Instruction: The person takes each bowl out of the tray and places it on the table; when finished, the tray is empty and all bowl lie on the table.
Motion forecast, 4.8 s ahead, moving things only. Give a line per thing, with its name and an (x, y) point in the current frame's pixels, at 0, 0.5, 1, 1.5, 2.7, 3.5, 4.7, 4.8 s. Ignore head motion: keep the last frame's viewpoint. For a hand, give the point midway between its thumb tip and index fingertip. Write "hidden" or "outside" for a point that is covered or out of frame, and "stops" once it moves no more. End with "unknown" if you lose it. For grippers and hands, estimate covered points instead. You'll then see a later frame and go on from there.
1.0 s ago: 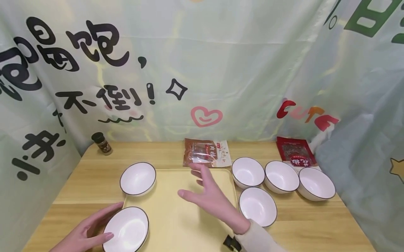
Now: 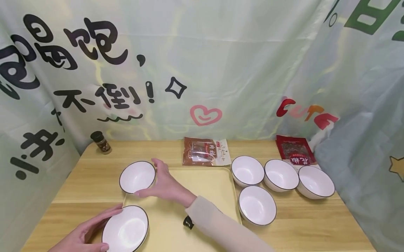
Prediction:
white bowl with dark rim: (138, 177) (137, 177) (137, 177) (138, 176) (155, 170) (187, 176) (252, 180) (257, 181)
right hand: (146, 176) (141, 178) (141, 179) (141, 177) (159, 170) (192, 176) (257, 182) (263, 183)

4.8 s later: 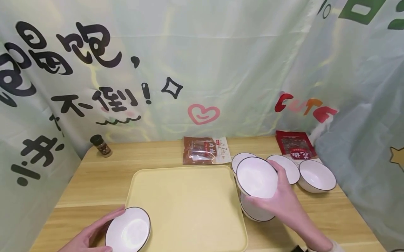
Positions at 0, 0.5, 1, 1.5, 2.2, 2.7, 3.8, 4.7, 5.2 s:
white bowl with dark rim: (257, 178) (285, 186) (300, 195) (302, 203) (300, 206) (297, 206) stops
left hand: (120, 228) (121, 227) (121, 228) (120, 228) (120, 227) (120, 228) (116, 210) (131, 195) (133, 193)
right hand: (263, 179) (293, 186) (308, 195) (310, 202) (308, 206) (306, 206) (296, 185) (233, 193) (196, 206)

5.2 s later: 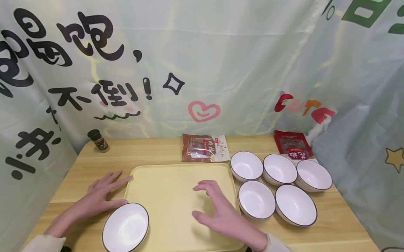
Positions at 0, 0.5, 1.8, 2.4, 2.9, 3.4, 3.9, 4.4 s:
white bowl with dark rim: (126, 228) (126, 228) (125, 228) (127, 228) (147, 208) (172, 192) (205, 181) (238, 173)
right hand: (196, 203) (159, 216) (128, 228) (131, 228) (152, 209) (176, 193) (209, 181) (243, 172)

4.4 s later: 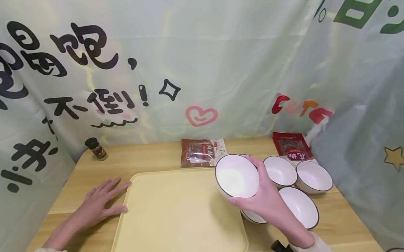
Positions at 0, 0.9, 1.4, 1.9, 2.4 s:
white bowl with dark rim: (237, 177) (306, 179) (338, 191) (355, 205) (344, 210)
right hand: (241, 177) (314, 178) (345, 188) (363, 206) (354, 213)

